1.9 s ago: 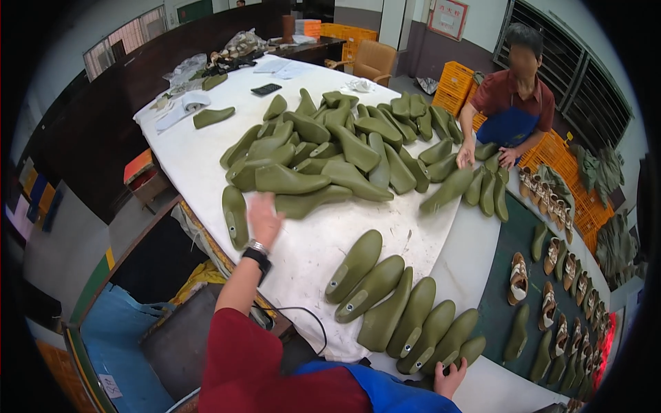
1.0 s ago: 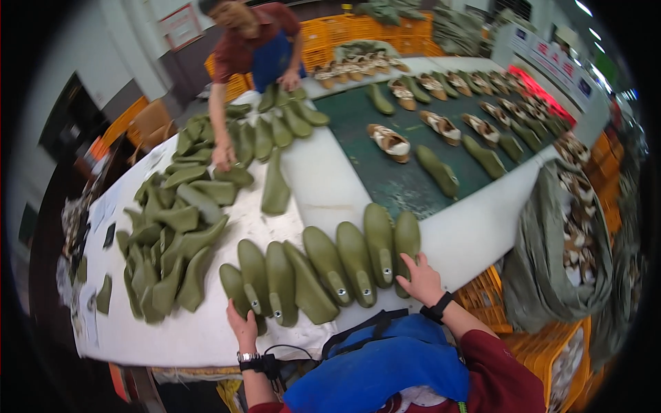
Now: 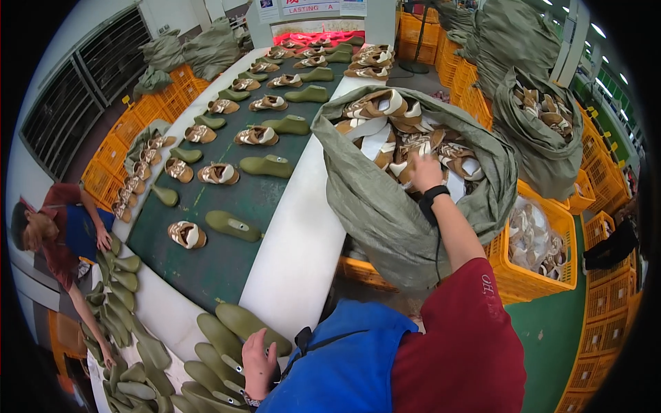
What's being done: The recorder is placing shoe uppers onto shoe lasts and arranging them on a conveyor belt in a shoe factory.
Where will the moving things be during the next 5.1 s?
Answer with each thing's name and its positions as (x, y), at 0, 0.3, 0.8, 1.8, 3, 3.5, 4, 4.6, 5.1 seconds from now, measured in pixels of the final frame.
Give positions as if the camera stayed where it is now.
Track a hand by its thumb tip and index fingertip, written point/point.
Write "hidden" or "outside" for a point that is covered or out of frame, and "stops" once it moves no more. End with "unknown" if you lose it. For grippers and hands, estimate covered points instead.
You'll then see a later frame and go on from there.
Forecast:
green shoe last: (251, 327) (251, 327) (251, 327) (251, 327) hidden hidden (236, 326) (197, 289) (165, 302)
brown and white shoe upper: (416, 155) (419, 158) (230, 248) (188, 325) (203, 323) (188, 317) (202, 358) (217, 364) (218, 343)
left hand: (274, 347)/(264, 332) (282, 332)/(273, 317) (238, 299)/(206, 274) (180, 339)/(168, 333) (203, 338)/(185, 329) (174, 339)/(165, 328) (184, 370)/(178, 364) (203, 377)/(195, 372) (210, 356)/(203, 348)
right hand: (410, 173)/(411, 159) (393, 172)/(400, 168) (281, 309)/(284, 298) (195, 324)/(177, 324) (194, 320)/(177, 317) (214, 361)/(190, 353) (268, 345)/(255, 336) (224, 296)/(209, 292) (236, 371)/(219, 362)

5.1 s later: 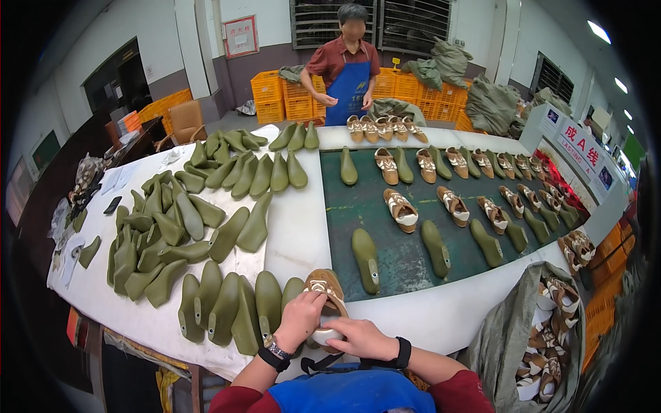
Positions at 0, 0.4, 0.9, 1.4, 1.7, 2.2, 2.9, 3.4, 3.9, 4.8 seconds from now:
green shoe last: (365, 260) (365, 260) (365, 260) (370, 254) (370, 258) (380, 255) stops
green shoe last: (325, 294) (325, 294) (325, 294) (325, 294) (325, 294) (327, 306) (351, 308) stops
green shoe last: (292, 295) (292, 295) (292, 295) (292, 295) (292, 295) (295, 313) (328, 318) stops
brown and white shoe upper: (326, 305) (338, 314) (347, 256) (345, 227) stops
brown and white shoe upper: hidden hidden hidden hidden hidden hidden hidden (544, 320) (534, 323) (418, 311)
left hand: (319, 308)/(323, 299) (329, 315)/(327, 297) (320, 331)/(307, 311) (318, 336)/(304, 318) (319, 333)/(305, 316) (298, 338)/(283, 316) (327, 345)/(321, 320) (359, 382)/(366, 385) (373, 371)/(378, 355) (413, 334)/(400, 303)
right hand: (329, 343)/(326, 323) (339, 342)/(342, 326) (349, 264)/(352, 254) (375, 272)/(375, 258) (373, 277)/(375, 257) (315, 328)/(314, 309) (379, 356)/(377, 343) (516, 347)/(518, 338) (537, 323)/(532, 321) (423, 342)/(425, 318)

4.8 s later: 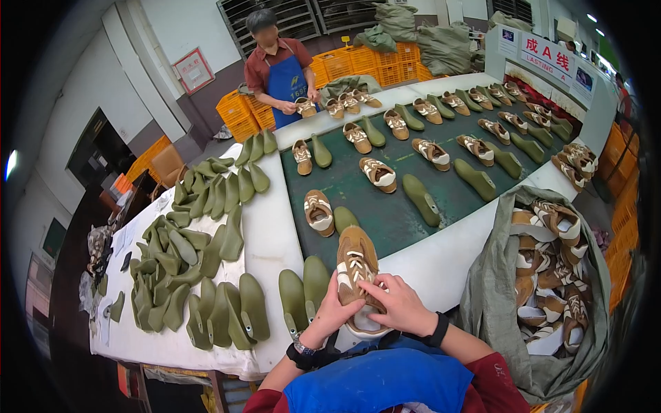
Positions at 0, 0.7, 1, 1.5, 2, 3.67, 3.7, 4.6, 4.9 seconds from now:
brown and white shoe upper: (359, 277) (366, 273) (370, 289) (372, 275) (368, 277) (417, 278) stops
left hand: (363, 301)/(348, 272) (355, 284)/(355, 275) (339, 280)/(340, 278) (363, 284)/(373, 269) (359, 304)/(367, 306) (295, 372)/(310, 366) (295, 370)/(309, 364) (258, 368)/(258, 364) (256, 361)/(255, 358)
right hand: (374, 308)/(364, 282) (383, 287)/(371, 275) (381, 311)/(377, 311) (386, 283)/(383, 273) (393, 277)/(399, 265) (415, 361)/(416, 366) (415, 370)/(416, 377) (420, 390)/(425, 390) (418, 391)/(423, 389)

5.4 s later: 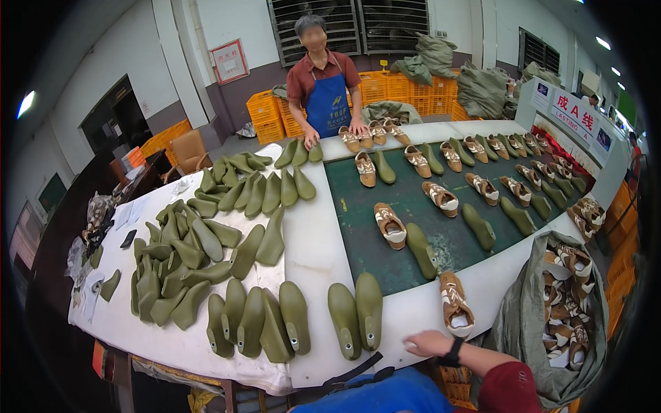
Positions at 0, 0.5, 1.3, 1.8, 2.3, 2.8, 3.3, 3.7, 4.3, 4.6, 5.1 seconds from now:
green shoe last: (369, 310) (369, 310) (374, 301) (367, 254) (370, 253) (375, 250) stops
green shoe last: (294, 317) (294, 317) (294, 317) (294, 317) (298, 313) (320, 312) stops
brown and white shoe upper: (456, 304) (456, 304) (456, 304) (456, 304) (456, 304) (457, 303) (353, 280) (326, 280) (309, 291) (317, 291) (330, 288)
left hand: (270, 370)/(267, 369) (248, 409)/(246, 411) (263, 285)/(256, 271) (309, 330)/(298, 316) (303, 330)/(298, 319) (353, 332)/(341, 317) (362, 311)/(357, 285) (330, 306)/(332, 289) (309, 309)/(320, 302) (316, 310)/(325, 301) (339, 305)/(332, 294)
right hand: (408, 352)/(407, 345) (365, 346)/(364, 333) (380, 334)/(373, 316) (374, 277)/(370, 274) (379, 283)/(372, 272) (457, 335)/(461, 325) (383, 343)/(384, 330) (352, 345)/(349, 329) (377, 365)/(367, 371) (377, 367)/(364, 372) (361, 332)/(362, 322)

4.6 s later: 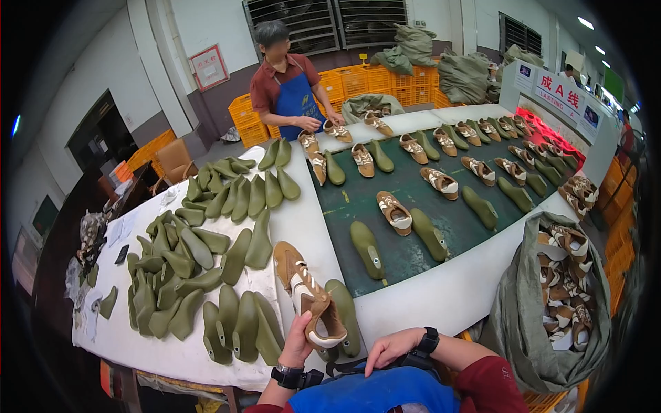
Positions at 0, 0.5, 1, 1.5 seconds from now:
brown and white shoe upper: (308, 293) (320, 289) (375, 294) (344, 222)
left hand: (308, 313)/(316, 303) (330, 306)/(323, 295) (332, 334)/(320, 323) (322, 339)/(322, 334)
right hand: (373, 366)/(360, 372) (354, 332)/(355, 322) (384, 303)/(387, 297) (348, 242)/(346, 231)

